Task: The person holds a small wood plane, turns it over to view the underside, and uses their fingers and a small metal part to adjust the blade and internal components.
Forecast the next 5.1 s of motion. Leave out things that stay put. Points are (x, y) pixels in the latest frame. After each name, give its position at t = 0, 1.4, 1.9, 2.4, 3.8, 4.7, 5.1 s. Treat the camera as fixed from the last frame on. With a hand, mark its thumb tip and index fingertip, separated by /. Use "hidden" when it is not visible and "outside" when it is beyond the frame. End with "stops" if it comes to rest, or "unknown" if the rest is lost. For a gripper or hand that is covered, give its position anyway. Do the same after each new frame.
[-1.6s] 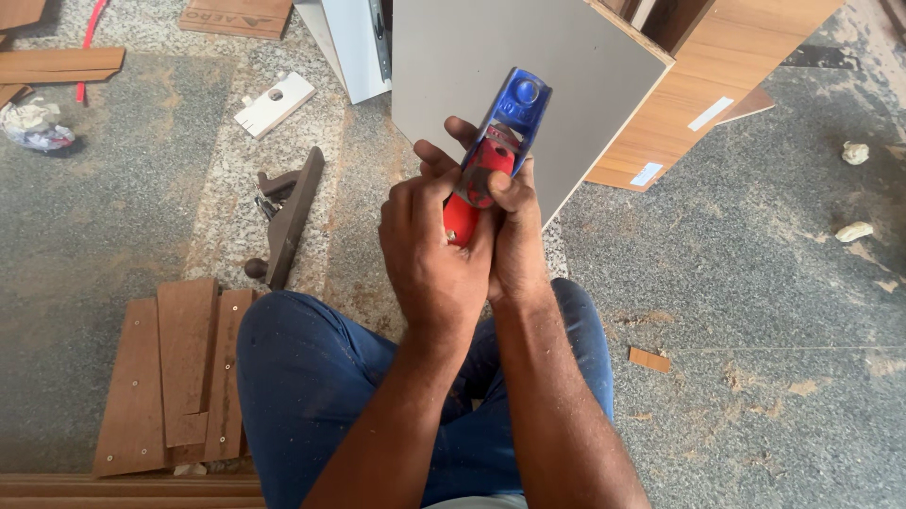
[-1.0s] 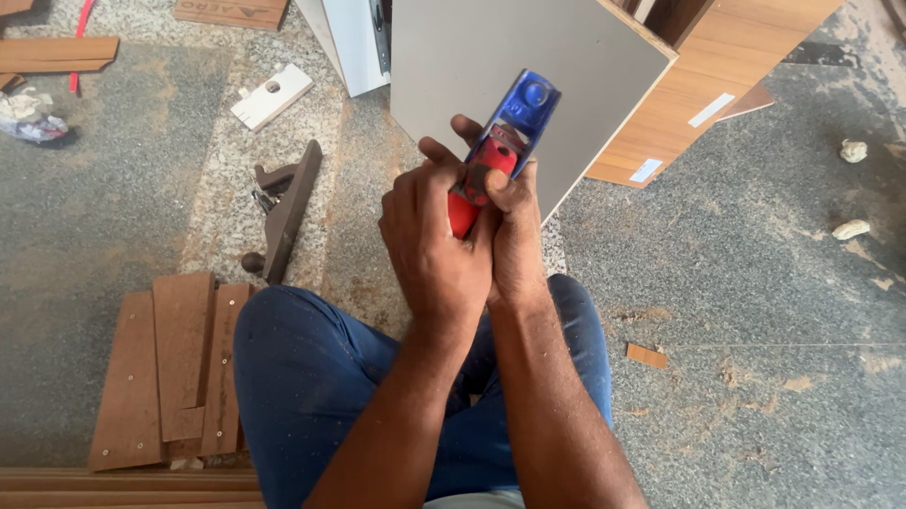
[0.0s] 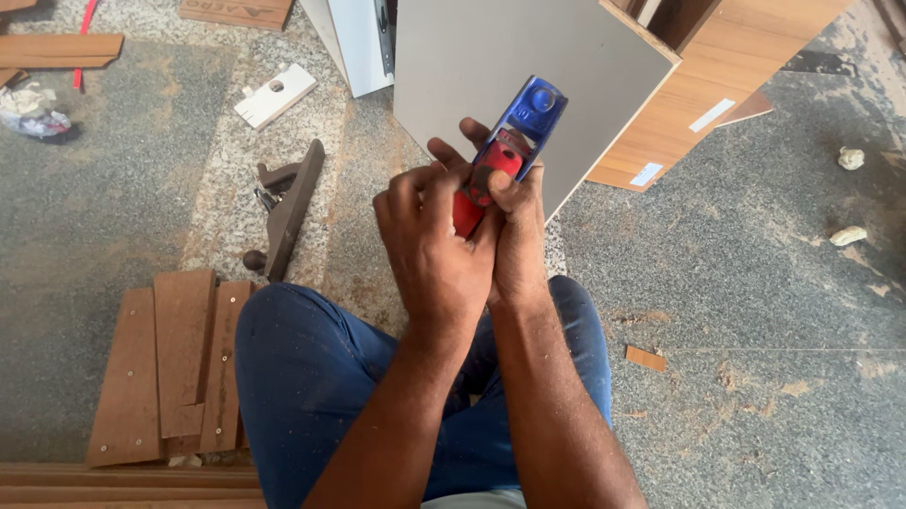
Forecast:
small blue and red block plane: (507, 153) (497, 162) (498, 160) (470, 164) (447, 134) (533, 199) (538, 196)
left hand: (496, 201)/(462, 172) (479, 210)/(471, 181) (476, 204)/(466, 181) (469, 216)/(445, 176) (416, 181)/(420, 151) (529, 235)/(492, 201) (530, 242)/(490, 209)
right hand: (499, 179)/(506, 131) (489, 185)/(487, 152) (469, 189)/(498, 146) (465, 187)/(473, 153) (435, 199)/(481, 116) (605, 164)/(529, 125) (608, 167)/(537, 127)

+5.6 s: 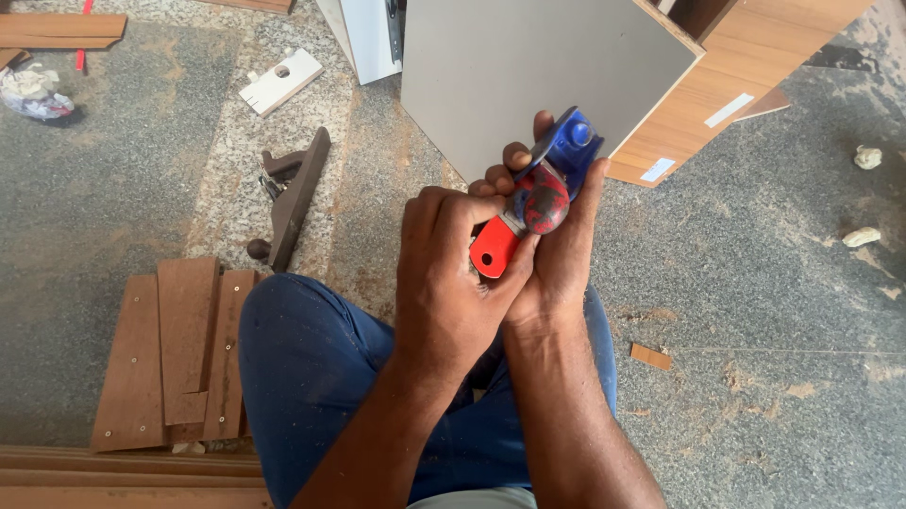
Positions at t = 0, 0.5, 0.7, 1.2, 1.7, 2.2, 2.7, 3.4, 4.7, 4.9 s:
small blue and red block plane: (541, 192) (523, 182) (529, 182) (512, 184) (444, 247) (440, 266) (449, 267) (432, 260) (417, 239) (420, 250)
left hand: (536, 238)/(495, 205) (519, 209)/(477, 183) (519, 213)/(486, 178) (497, 219)/(476, 188) (337, 290)/(324, 267) (351, 292)/(344, 275) (354, 295)/(348, 278) (419, 277)/(415, 260) (425, 245)/(409, 226) (426, 255)/(412, 235)
right hand: (607, 163)/(540, 123) (601, 166)/(534, 126) (606, 167)/(541, 125) (580, 159)/(517, 138) (428, 258)/(451, 237) (427, 278)/(447, 257) (432, 276)/(452, 260) (401, 252)/(445, 247) (529, 297)/(545, 276) (524, 298)/(538, 281)

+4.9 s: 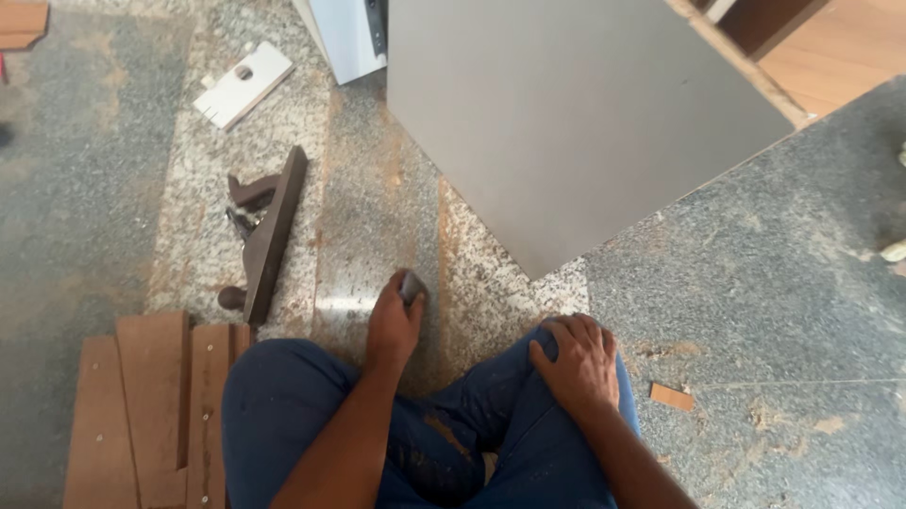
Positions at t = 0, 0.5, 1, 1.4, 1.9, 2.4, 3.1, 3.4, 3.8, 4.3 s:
small blue and red block plane: (411, 290) (412, 294) (407, 294) (422, 296) (422, 289) (419, 292) (434, 301) (443, 324) (441, 314) (417, 295)
left hand: (418, 296)/(400, 271) (421, 297)/(408, 272) (415, 294)/(394, 271) (425, 295)/(410, 271) (425, 305)/(415, 277) (427, 296)/(413, 272) (439, 302)/(421, 273) (451, 326)/(438, 280) (452, 319)/(436, 294) (432, 299)/(412, 277)
right hand: (532, 350)/(547, 327) (530, 349)/(544, 330) (531, 347)/(544, 330) (532, 346)/(543, 329) (532, 346)/(543, 329) (531, 344)/(544, 328) (483, 347)/(504, 304) (447, 362)/(459, 305) (467, 351)/(473, 314) (543, 352)/(553, 329)

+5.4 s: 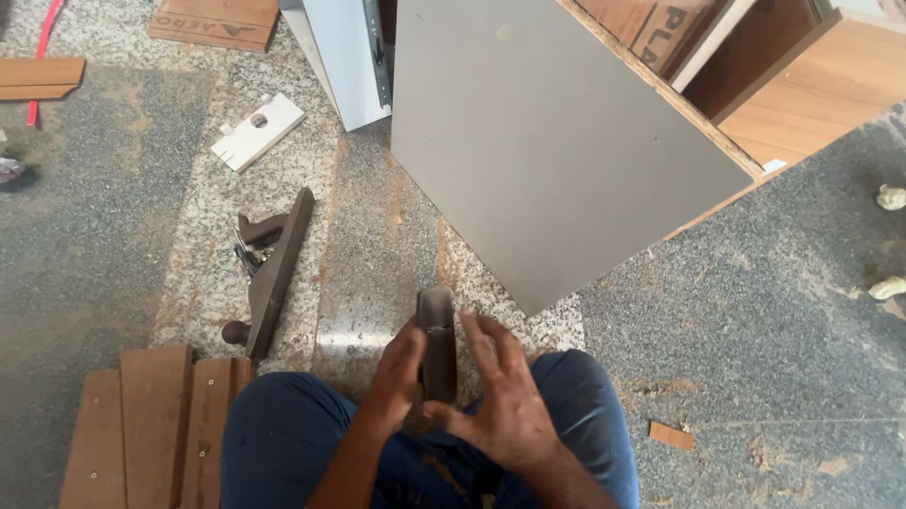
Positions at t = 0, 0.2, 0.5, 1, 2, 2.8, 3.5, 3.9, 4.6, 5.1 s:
small blue and red block plane: (437, 346) (435, 352) (437, 354) (411, 377) (309, 500) (410, 402) (411, 258) (409, 371) (414, 257) (428, 220)
grey and wood-grain laminated panel: (549, 141) (549, 141) (549, 141) (549, 141) (418, 217) (420, 194) (440, 199) (428, 208) (423, 188) (434, 173)
left hand: (419, 333)/(435, 312) (397, 330)/(436, 314) (403, 330)/(440, 324) (389, 349)/(426, 362) (240, 474)/(326, 413) (457, 457)/(424, 397) (429, 285)/(405, 269) (438, 403)/(414, 358) (438, 285)/(419, 235) (443, 255)/(434, 221)
right hand: (429, 416)/(471, 313) (406, 421)/(456, 312) (403, 425)/(444, 330) (554, 318)/(632, 257) (434, 335)/(439, 317) (413, 353)/(421, 280) (345, 349)/(373, 282) (375, 377)/(408, 296) (352, 356)/(397, 287) (356, 380)/(398, 292)

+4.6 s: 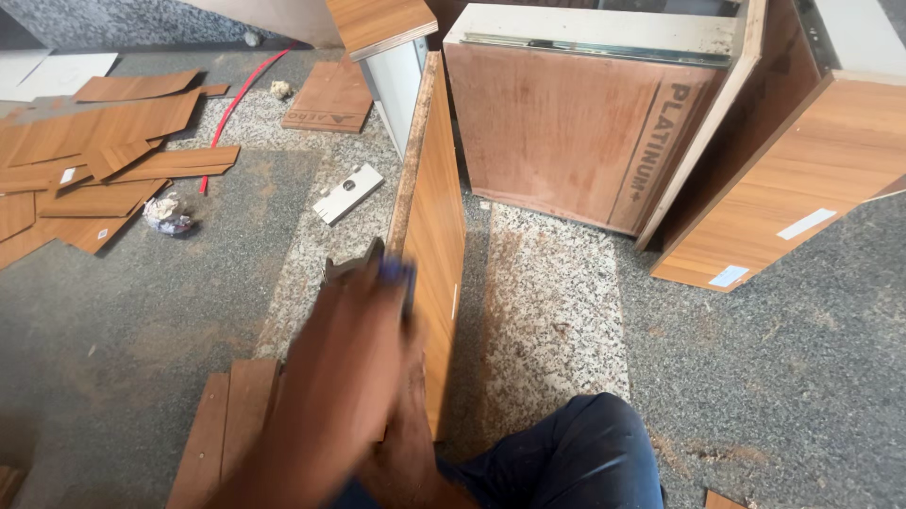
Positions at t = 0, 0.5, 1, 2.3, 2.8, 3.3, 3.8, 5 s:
small blue and red block plane: (392, 294) (406, 265) (407, 141) (421, 331) (464, 191) (397, 360) (417, 328) (462, 200)
grey and wood-grain laminated panel: (429, 240) (437, 228) (419, 262) (477, 258) (453, 302) (447, 286) (458, 281) (434, 325)
left hand: (410, 319)/(401, 276) (417, 293)/(413, 265) (443, 128)/(412, 119) (440, 356)/(434, 316) (477, 215)/(463, 199) (431, 367)/(427, 328) (427, 369)/(430, 313) (474, 229)/(462, 210)
right hand: (353, 378)/(404, 324) (355, 400)/(397, 327) (353, 404)/(404, 332) (535, 94)/(509, 94) (534, 95)/(500, 105) (532, 100)/(495, 114) (533, 102)/(499, 115) (526, 110)/(499, 125)

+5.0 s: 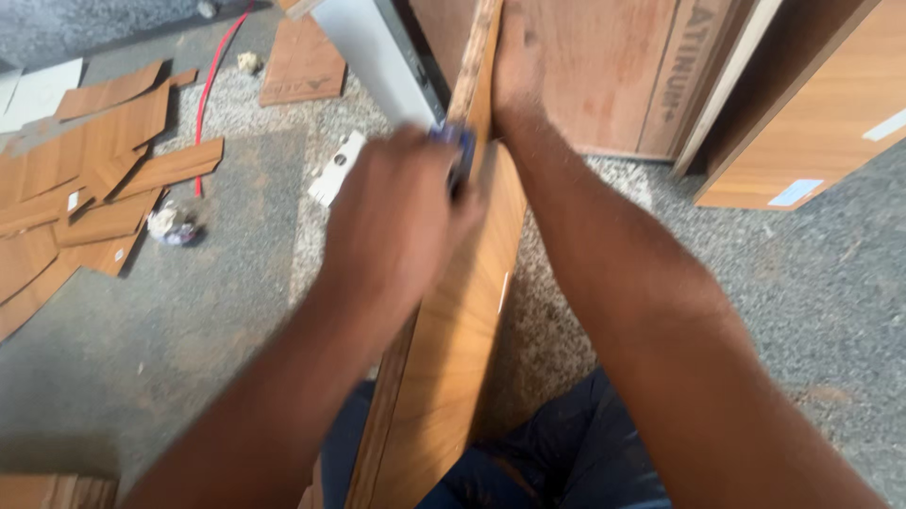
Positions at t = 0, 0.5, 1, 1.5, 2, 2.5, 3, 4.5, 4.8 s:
small blue and red block plane: (444, 163) outside (434, 299) (449, 305) (458, 299) outside (419, 439) outside outside
grey and wood-grain laminated panel: (456, 290) (468, 264) (495, 235) (494, 282) (490, 294) (463, 300) (480, 265) (501, 325) (485, 321)
left hand: (465, 198)/(447, 174) (406, 499)/(406, 439) (457, 345)/(438, 316) (481, 346)/(444, 311) (495, 341)/(458, 298) outside outside/(420, 465) outside outside/(372, 466)
right hand: (519, 6)/(489, 34) (549, 27)/(531, 43) (547, 49)/(553, 45) outside/(423, 488) outside/(455, 439) (395, 489)/(449, 406) (402, 456)/(423, 388) outside/(520, 384) (458, 508)/(495, 371)

